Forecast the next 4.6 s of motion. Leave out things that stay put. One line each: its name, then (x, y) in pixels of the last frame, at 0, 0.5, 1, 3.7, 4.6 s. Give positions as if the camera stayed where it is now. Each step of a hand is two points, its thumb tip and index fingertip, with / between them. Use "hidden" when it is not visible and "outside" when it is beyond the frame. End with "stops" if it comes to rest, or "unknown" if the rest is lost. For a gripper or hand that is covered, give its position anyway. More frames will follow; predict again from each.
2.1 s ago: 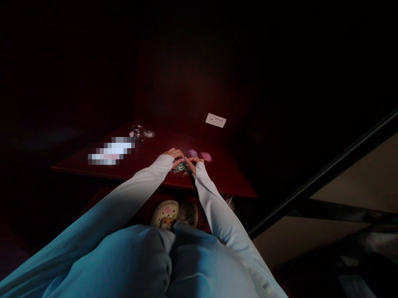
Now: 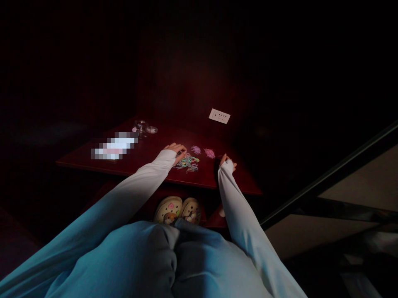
left hand: (185, 153)/(186, 153) (172, 141)/(173, 146) (174, 141)/(174, 150) (184, 153)/(186, 156) (185, 154)/(186, 159)

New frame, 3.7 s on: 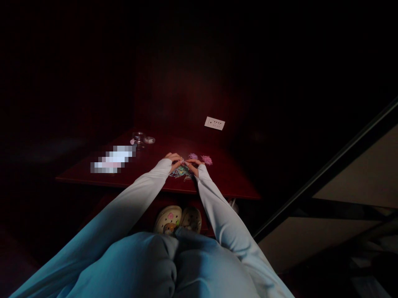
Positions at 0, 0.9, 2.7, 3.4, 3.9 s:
pile of multicolored elastic bands: (182, 171) (180, 171) (181, 169) (172, 167) (173, 167)
left hand: (182, 160)/(183, 163) (182, 162)/(183, 166) (172, 151)/(169, 163) (153, 144)/(159, 149) (159, 144)/(164, 151)
right hand: (184, 162)/(185, 163) (183, 163)/(185, 165) (198, 163)/(196, 164) (174, 172)/(171, 168) (172, 174)/(167, 172)

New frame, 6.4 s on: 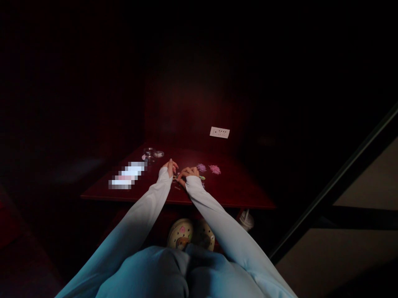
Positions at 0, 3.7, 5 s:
pile of multicolored elastic bands: (181, 179) (189, 182) (188, 181)
left hand: (171, 156)/(176, 168) (189, 176)/(187, 178) (188, 172)/(188, 175)
right hand: (176, 177)/(177, 179) (192, 168)/(192, 174) (193, 168)/(194, 174)

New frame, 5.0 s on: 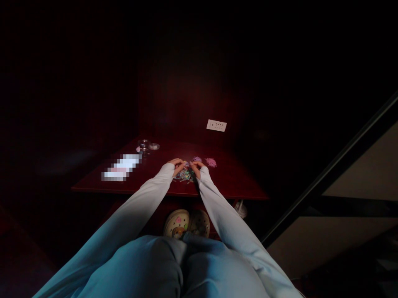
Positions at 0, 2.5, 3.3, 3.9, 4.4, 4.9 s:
pile of multicolored elastic bands: (185, 174) (186, 173) (186, 172) (181, 172) (178, 173) (193, 174)
left hand: (185, 165)/(184, 167) (171, 166)/(172, 169) (175, 167)/(174, 169) (172, 163)/(173, 166) (166, 159)/(167, 160) (166, 156)/(169, 159)
right hand: (189, 161)/(190, 167) (202, 163)/(197, 178) (203, 161)/(200, 174) (190, 164)/(186, 165) (175, 171)/(173, 168) (168, 174)/(170, 173)

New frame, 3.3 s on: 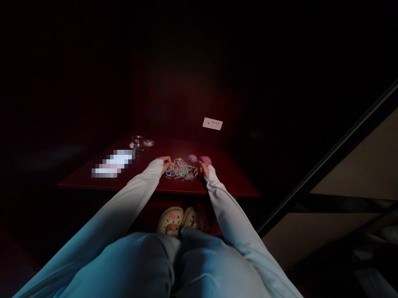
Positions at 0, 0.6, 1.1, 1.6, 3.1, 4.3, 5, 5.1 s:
pile of multicolored elastic bands: (181, 170) (176, 169) (173, 170) (188, 171) (186, 170) (182, 173) stops
left hand: (170, 164)/(168, 166) (167, 160)/(168, 163) (160, 156)/(162, 157) (161, 153)/(164, 156) (152, 139)/(162, 155) (180, 161)/(181, 164) stops
right hand: (198, 158)/(195, 171) (185, 161)/(181, 163) (169, 168)/(168, 165) (163, 171)/(164, 170) (161, 171)/(163, 173) (187, 161)/(187, 164) stops

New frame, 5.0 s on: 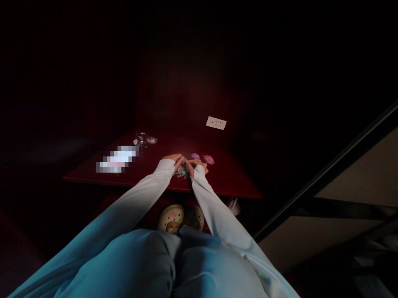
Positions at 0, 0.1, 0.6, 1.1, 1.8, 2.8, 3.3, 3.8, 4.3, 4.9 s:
right hand: (186, 159)/(185, 163) (186, 158)/(186, 163) (188, 158)/(187, 163) (188, 158)/(187, 163) (189, 158)/(187, 163) (195, 159)/(194, 163) (197, 159)/(196, 163) (193, 159)/(192, 162) (192, 158)/(191, 162) (190, 158)/(189, 163)

